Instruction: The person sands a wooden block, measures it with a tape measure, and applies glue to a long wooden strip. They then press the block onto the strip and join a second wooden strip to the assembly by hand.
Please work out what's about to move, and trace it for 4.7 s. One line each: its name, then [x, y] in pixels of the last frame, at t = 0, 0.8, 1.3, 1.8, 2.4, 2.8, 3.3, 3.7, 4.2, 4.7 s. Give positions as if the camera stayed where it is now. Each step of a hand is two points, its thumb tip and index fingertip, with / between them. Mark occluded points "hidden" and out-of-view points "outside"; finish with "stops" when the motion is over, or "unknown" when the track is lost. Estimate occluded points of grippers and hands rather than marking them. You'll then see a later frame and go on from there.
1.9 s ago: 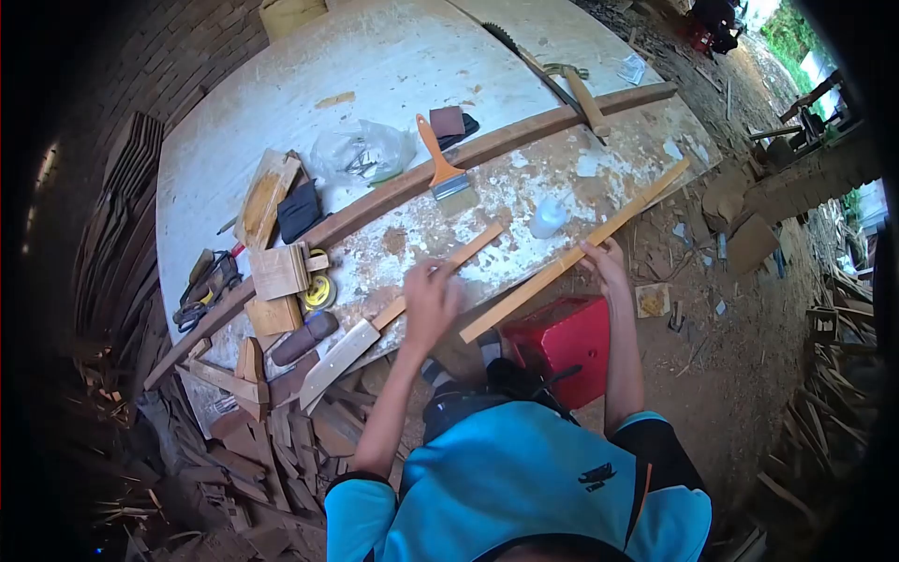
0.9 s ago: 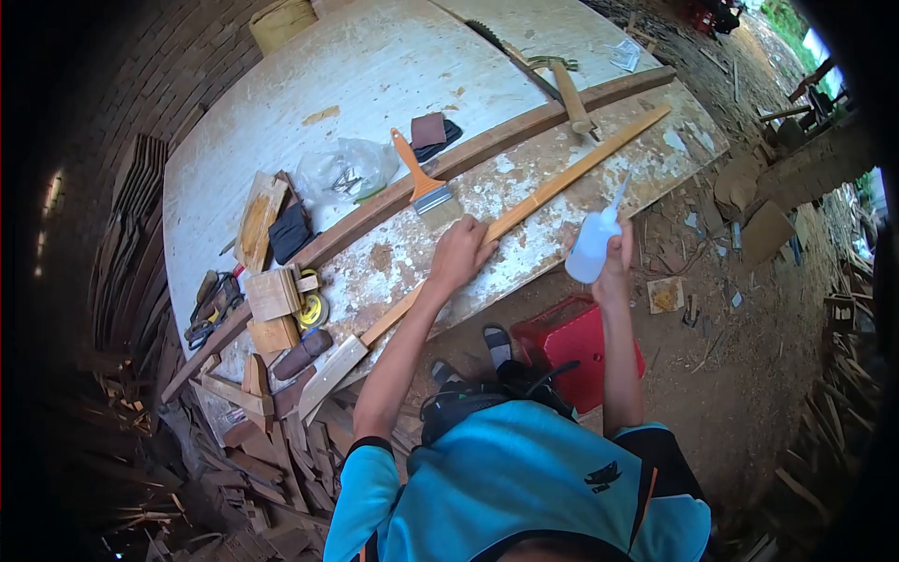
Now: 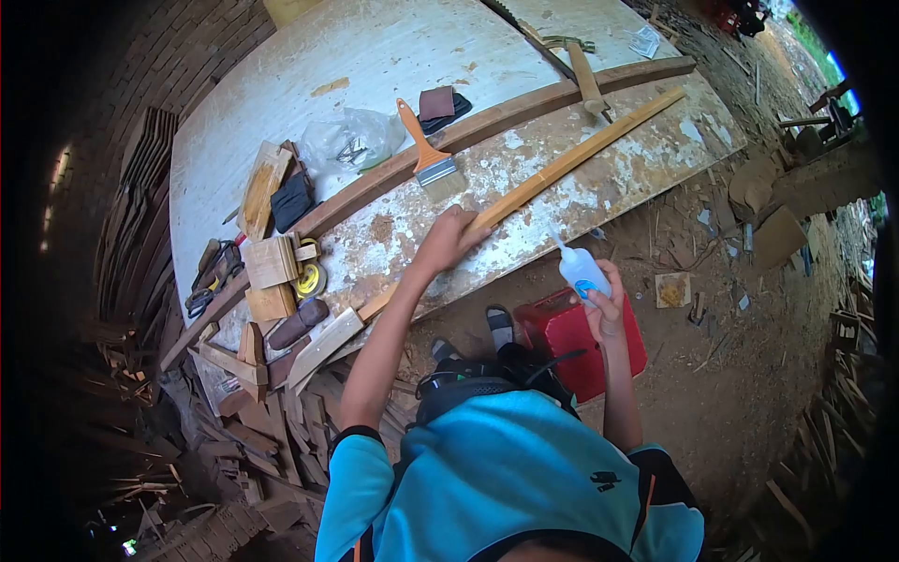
long thin wooden strip: [570, 159] [569, 151] [568, 152] [569, 151] [569, 161] [553, 180] stops
white plastic glue bottle: [583, 274] [557, 274] [547, 278] [550, 276] [576, 279] [547, 270] [517, 275] [478, 273] hidden hidden
left hand: [488, 234]/[477, 225] [476, 216]/[475, 216] [478, 217]/[477, 215] [479, 217]/[477, 216] [488, 233]/[478, 220] [486, 252]/[490, 216] [449, 275]/[456, 259] [409, 269]/[410, 259] [307, 245]/[310, 236] [321, 254]/[329, 245]
right hand: [589, 292]/[594, 261] [551, 284]/[568, 262] [540, 288]/[559, 265] [543, 284]/[563, 264] [601, 283]/[587, 273] [577, 253]/[531, 272] [544, 248]/[498, 272] [476, 243]/[458, 260] [186, 279]/[189, 282] [196, 311]/[196, 301]

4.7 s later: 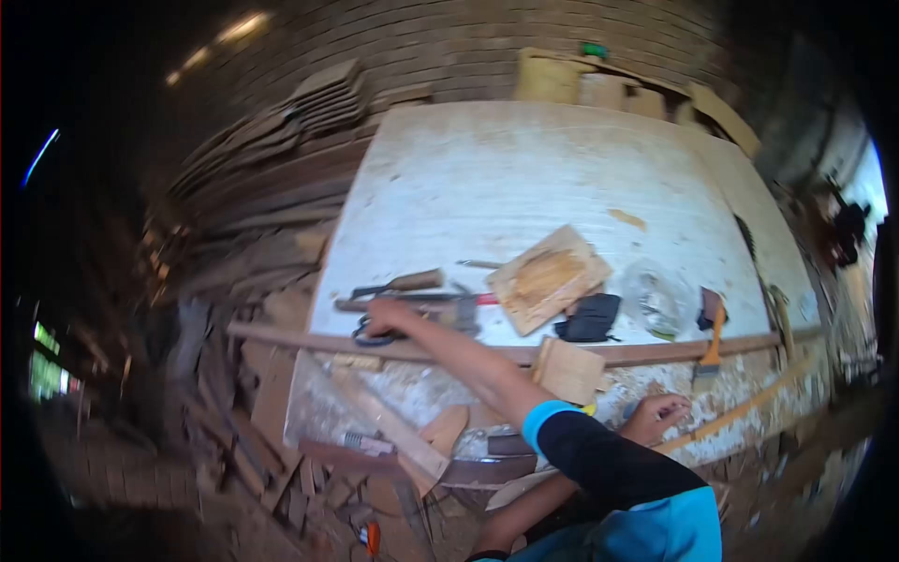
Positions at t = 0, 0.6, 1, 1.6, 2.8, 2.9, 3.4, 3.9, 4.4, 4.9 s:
long thin wooden strip: [737, 412] [737, 412] [737, 412] [737, 412] [737, 412] [737, 412] [737, 412] [737, 412] [737, 412] [751, 395]
white plastic glue bottle: hidden hidden hidden [671, 430] [671, 430] [671, 430] [671, 430] [671, 430] [714, 449] [753, 458]
scissors with dark blue handles: [391, 332] [498, 342] [596, 351] [697, 416] [684, 432] [685, 427] [676, 393] [664, 391] [673, 394] [673, 394]
left hand: [683, 414]/[686, 408] [666, 408]/[659, 390] [668, 412]/[669, 404] [667, 401]/[668, 403] [674, 404]/[674, 404] [670, 402]/[670, 402] [678, 414]/[677, 419] [734, 430]/[724, 435] [773, 439]/[765, 446] [716, 440]/[712, 424]
right hand: [373, 333]/[373, 318] [513, 309]/[499, 323] [594, 351]/[582, 335] [694, 439]/[693, 422] [684, 449]/[680, 432] [685, 447]/[681, 432] [684, 404]/[684, 383] [674, 406]/[672, 390] [727, 439]/[705, 433] [759, 458]/[752, 450]

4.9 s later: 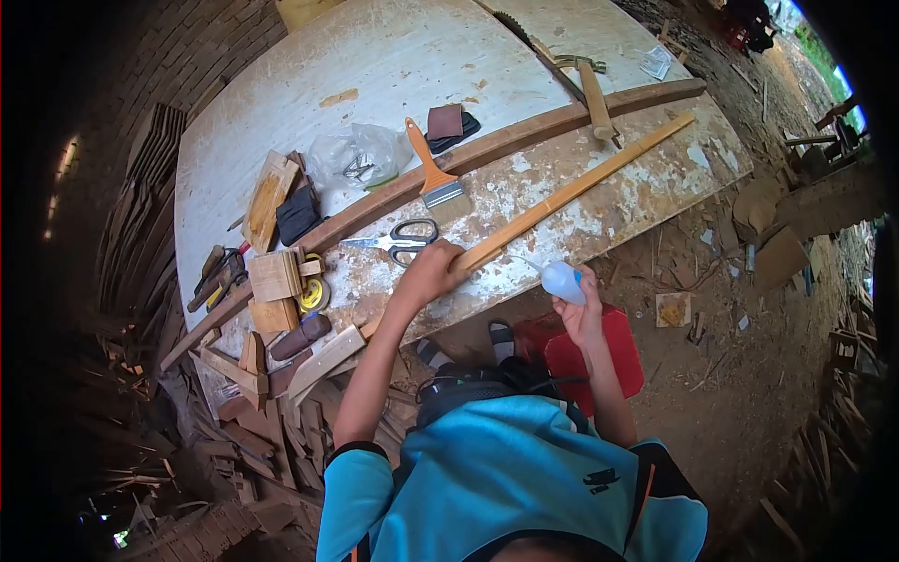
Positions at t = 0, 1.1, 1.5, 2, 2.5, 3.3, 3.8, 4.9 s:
white plastic glue bottle: [563, 282] [547, 286] [548, 283] [569, 280] [608, 293] [598, 275] [610, 220] [609, 224]
left hand: [469, 275]/[460, 256] [459, 261]/[458, 253] [459, 264]/[458, 254] [462, 269]/[462, 258] [469, 278]/[463, 260] [466, 280]/[463, 256] [457, 287]/[450, 265] [451, 287]/[446, 268]
right hand: [586, 278]/[575, 268] [545, 292]/[562, 272] [544, 289]/[563, 271] [569, 281]/[589, 268] [623, 293]/[621, 287] [613, 285]/[603, 270] [597, 229]/[629, 212] [500, 257]/[486, 238]

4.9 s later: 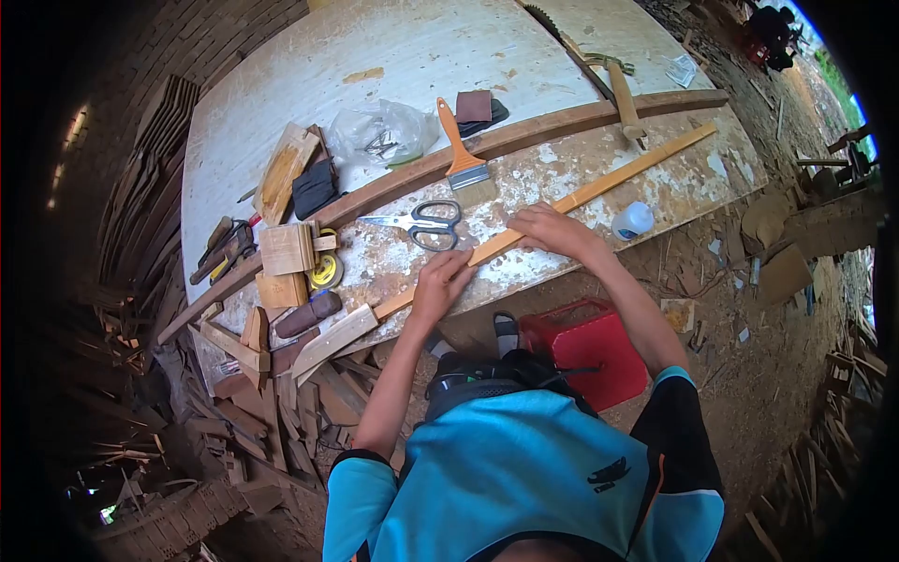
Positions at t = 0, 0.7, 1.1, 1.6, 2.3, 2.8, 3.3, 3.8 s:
long thin wooden strip: [587, 192] [591, 195] [589, 194] [597, 189] [595, 183] [587, 174] [639, 140] [639, 140]
white plastic glue bottle: [634, 221] [634, 221] [634, 221] [634, 221] [638, 234] [619, 430] outside outside
left hand: [473, 271]/[470, 251] [474, 270]/[469, 251] [473, 270]/[470, 252] [474, 269]/[473, 252] [479, 273]/[484, 256] [477, 278]/[476, 258] [497, 434]/[505, 428] [574, 509]/[574, 504]
right hand: [524, 245]/[512, 224] [522, 248]/[510, 227] [495, 249]/[490, 241] [497, 246]/[500, 238] [618, 235]/[642, 222] [606, 428]/[626, 418] outside outside

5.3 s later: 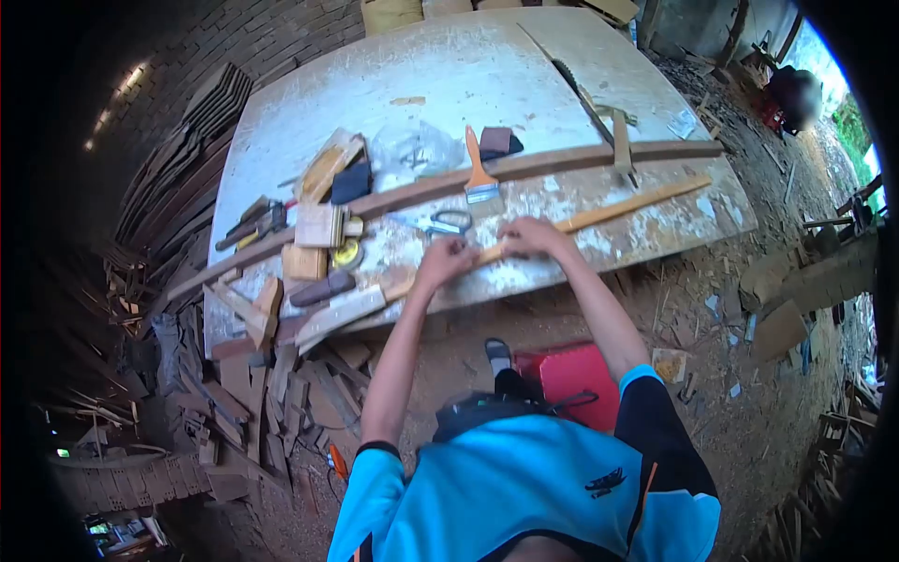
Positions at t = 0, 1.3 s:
long thin wooden strip: [590, 218] [597, 259]
short wooden strip with pale tapered block: [398, 289] [414, 309]
left hand: [474, 253]/[465, 250] [486, 290]/[482, 258]
right hand: [508, 251]/[508, 239] [519, 274]/[504, 251]

